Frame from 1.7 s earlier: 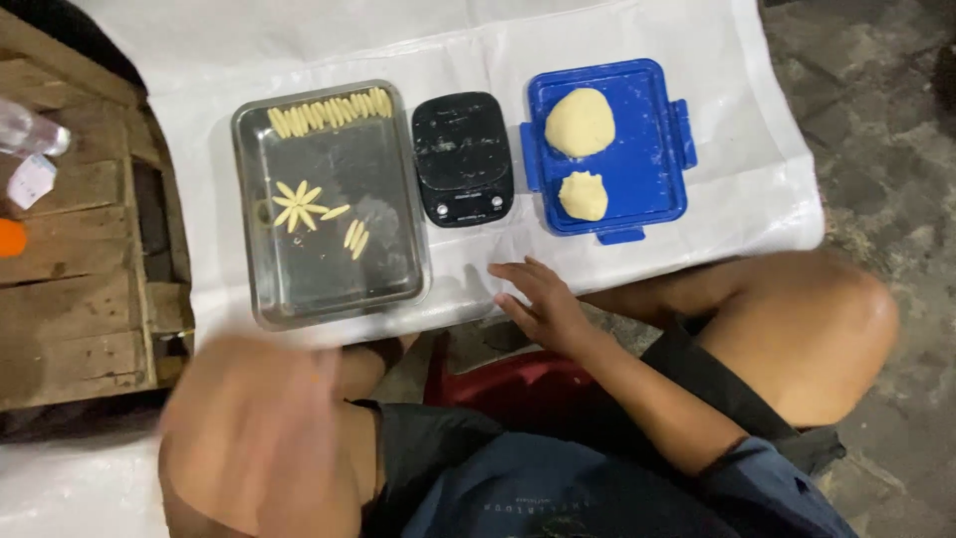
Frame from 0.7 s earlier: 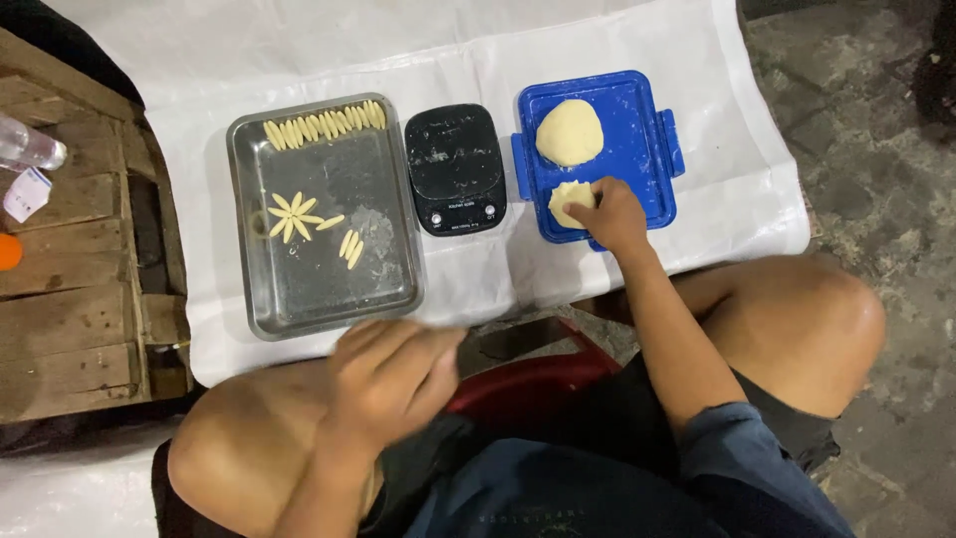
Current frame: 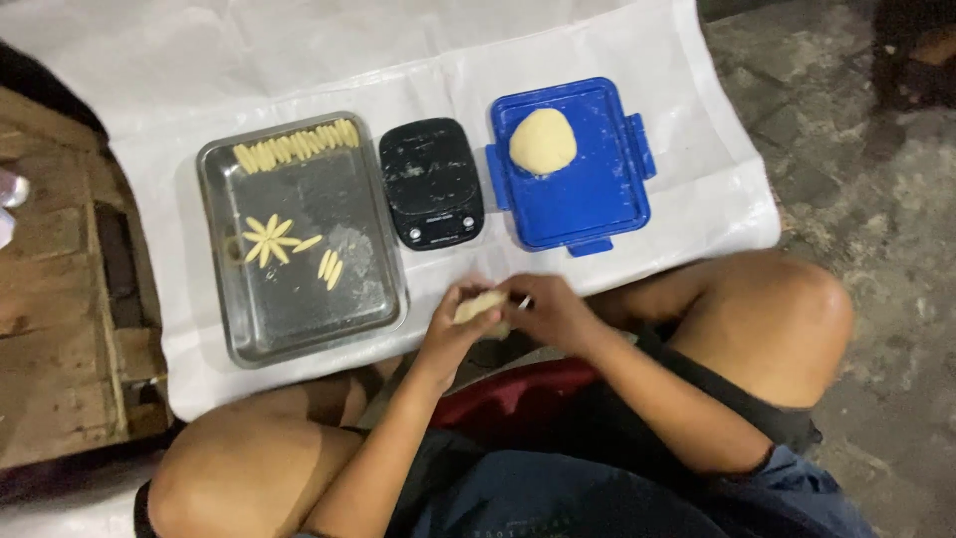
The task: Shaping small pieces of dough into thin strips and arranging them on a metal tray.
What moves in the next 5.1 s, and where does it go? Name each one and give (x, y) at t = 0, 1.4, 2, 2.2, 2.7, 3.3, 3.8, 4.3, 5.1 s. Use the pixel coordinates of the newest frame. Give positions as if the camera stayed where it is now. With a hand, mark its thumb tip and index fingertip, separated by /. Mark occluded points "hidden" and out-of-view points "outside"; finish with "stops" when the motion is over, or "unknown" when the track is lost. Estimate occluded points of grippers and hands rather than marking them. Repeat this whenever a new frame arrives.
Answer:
small ragged dough lump: (480, 309) (469, 339) (485, 315) (477, 313) (563, 204) stops
left hand: (507, 301)/(476, 280) (465, 342)/(462, 340) (481, 287)/(474, 287) (459, 284)/(462, 287) (479, 294)/(482, 293) (484, 292)/(485, 290) (486, 302)/(502, 295) (510, 333)/(528, 314) (462, 336)/(489, 290)
right hand: (501, 299)/(497, 289) (440, 190)/(447, 188) (480, 326)/(484, 291) (472, 338)/(480, 285) (578, 207)/(582, 188) (442, 204)/(434, 194) (503, 318)/(498, 304) (503, 423)/(487, 326) (473, 364)/(490, 311)

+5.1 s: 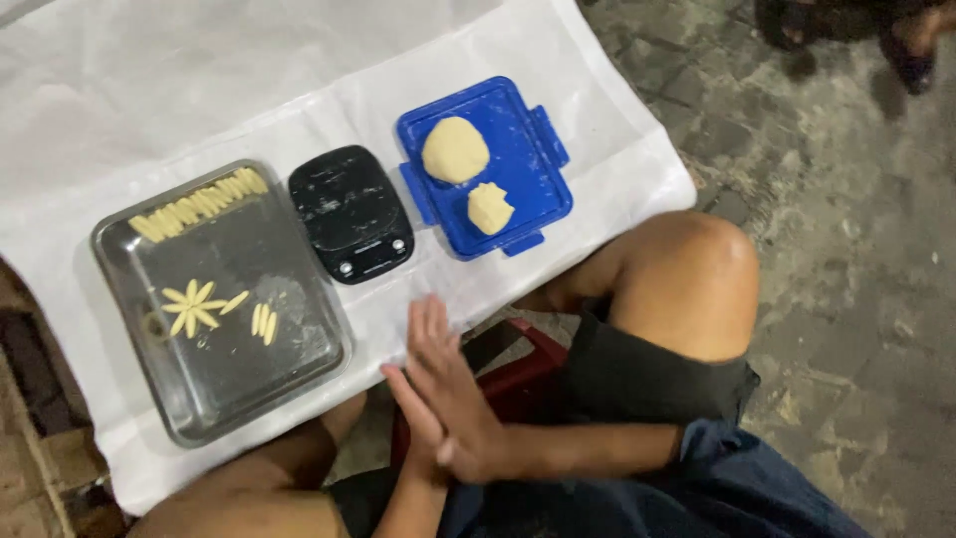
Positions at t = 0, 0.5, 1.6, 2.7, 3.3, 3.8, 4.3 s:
left hand: (399, 367)/(422, 312) (416, 380)/(454, 328) (415, 327)/(431, 316) (375, 325)/(388, 329) (428, 344)/(452, 306) (395, 376)/(424, 324) (386, 359)/(410, 311)
right hand: (411, 395)/(414, 339) (464, 355)/(456, 289) (436, 352)/(435, 349) (492, 214)/(495, 208) (432, 420)/(413, 364) (431, 393)/(430, 328) (440, 447)/(404, 350)

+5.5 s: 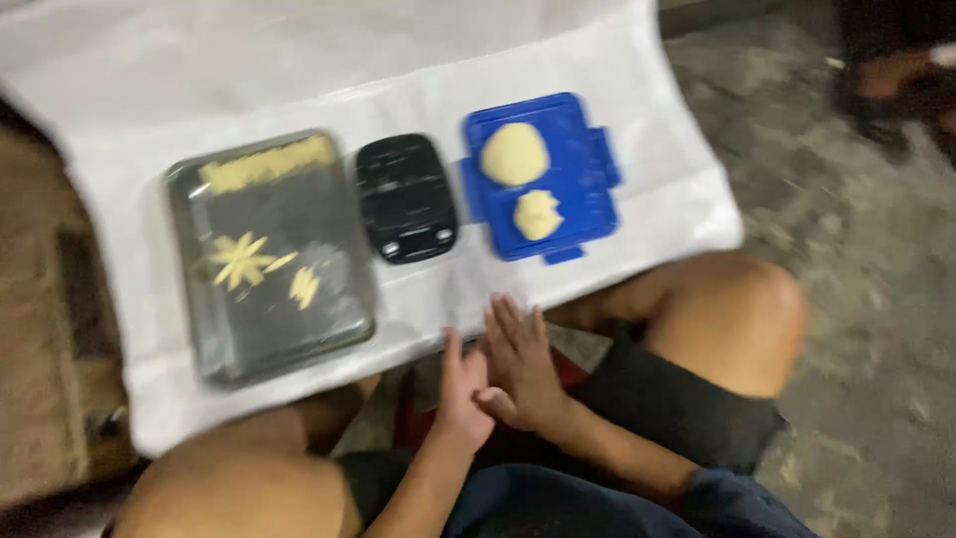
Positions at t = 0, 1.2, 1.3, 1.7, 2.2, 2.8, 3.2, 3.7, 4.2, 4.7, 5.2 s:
left hand: (452, 331)/(498, 318) (417, 338)/(476, 309) (414, 336)/(475, 301) (424, 330)/(472, 302) (425, 330)/(483, 297) (440, 323)/(496, 291) (415, 326)/(477, 292) (414, 325)/(475, 296) (411, 325)/(471, 297) (411, 323)/(475, 296) (401, 324)/(465, 292)
right hand: (473, 408)/(472, 331) (468, 419)/(450, 337) (466, 434)/(447, 348) (465, 414)/(461, 324) (467, 388)/(465, 316) (479, 390)/(478, 309) (462, 411)/(450, 325) (461, 411)/(457, 325) (466, 419)/(457, 325) (460, 429)/(444, 334) (454, 438)/(433, 342)

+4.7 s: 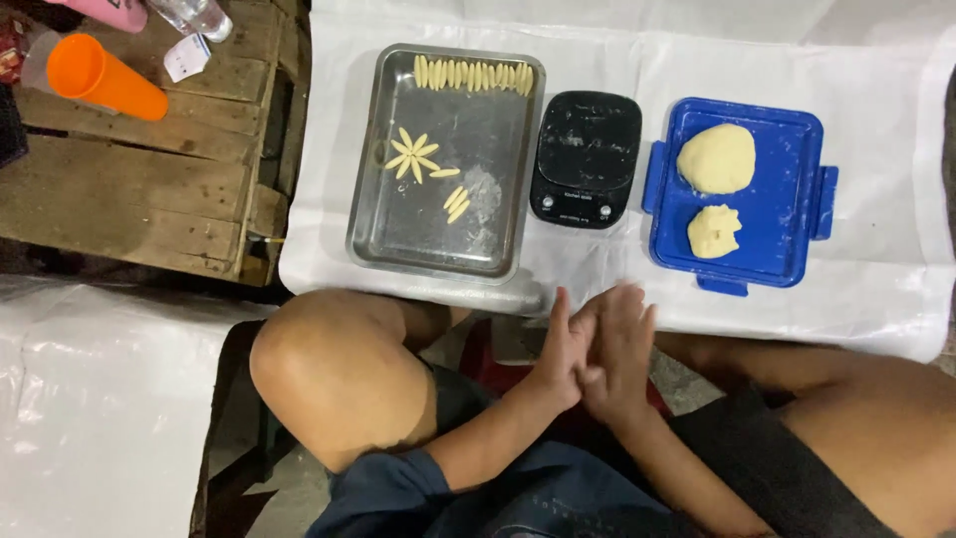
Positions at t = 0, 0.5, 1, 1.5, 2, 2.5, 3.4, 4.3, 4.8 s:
left hand: (556, 282)/(625, 284) (551, 280)/(620, 276) (545, 280)/(620, 279) (531, 273)/(613, 270) (560, 271)/(619, 279) (560, 284)/(625, 282) (558, 282)/(628, 279) (547, 279)/(624, 274) (542, 278)/(622, 281)
right hand: (567, 402)/(586, 308) (559, 407)/(574, 310) (556, 412)/(562, 310) (577, 407)/(583, 301) (557, 398)/(574, 311) (570, 393)/(579, 310) (572, 424)/(562, 332) (581, 399)/(573, 306) (572, 390)/(581, 312)

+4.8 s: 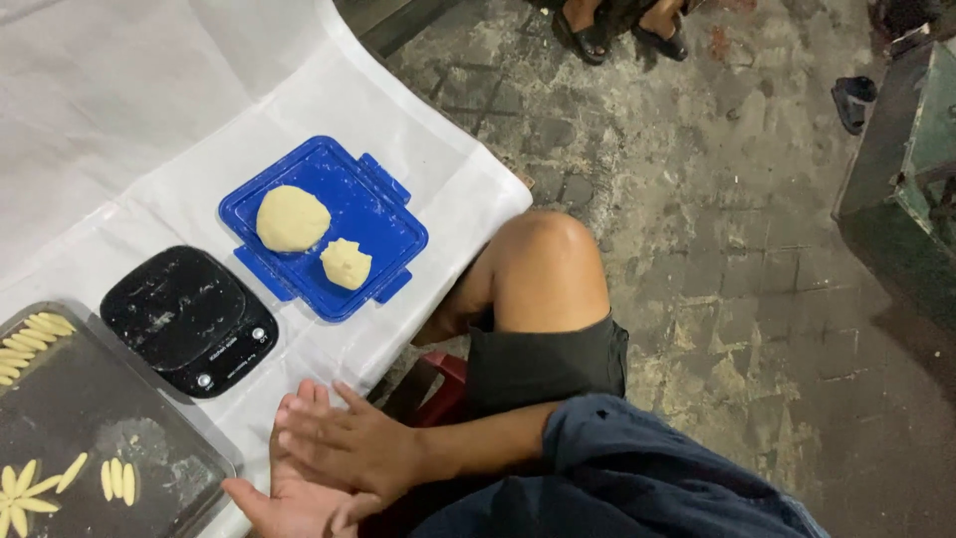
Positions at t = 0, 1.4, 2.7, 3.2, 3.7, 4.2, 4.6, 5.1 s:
small dough piece: hidden hidden hidden hidden (289, 458) (284, 475) (280, 488) (141, 503)
left hand: (220, 484)/(290, 402) (223, 477)/(290, 395) (225, 480)/(288, 399) (222, 482)/(289, 398) (226, 479)/(293, 400) (222, 481)/(289, 404) (227, 478)/(291, 409) (168, 494)/(155, 477)
right hand: (337, 529)/(279, 467) outside/(287, 482) outside/(287, 493) outside/(288, 503) outside/(287, 490) outside/(286, 495) outside/(289, 495) (365, 476)/(319, 388)

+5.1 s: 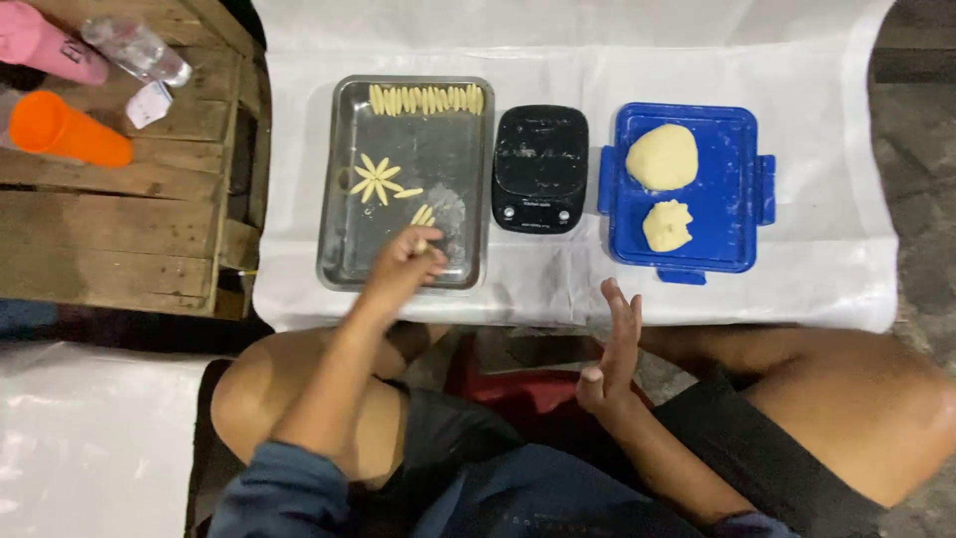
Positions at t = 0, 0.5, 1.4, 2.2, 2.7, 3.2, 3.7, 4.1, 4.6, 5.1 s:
small dough piece: (421, 245) (417, 233) (411, 213) stops
small dough piece: hidden hidden hidden hidden hidden hidden (690, 239) (714, 223) (672, 226) (578, 175)
left hand: (439, 256)/(438, 238) (416, 219)/(410, 197) (603, 381)/(613, 344) (648, 315)/(660, 265) (660, 328)/(656, 267) (655, 260)/(677, 228) (665, 290)/(677, 227) (652, 299)/(666, 246) (568, 409)/(585, 367) (545, 385)/(561, 390)
right hand: (590, 384)/(613, 296) (569, 369)/(592, 297) (659, 233)/(686, 246) (680, 226)/(680, 232) (676, 237)/(684, 237) (672, 239)/(673, 240) (684, 233)/(685, 236) (717, 223)/(717, 223) (681, 219)/(677, 221) (579, 171)/(580, 173)

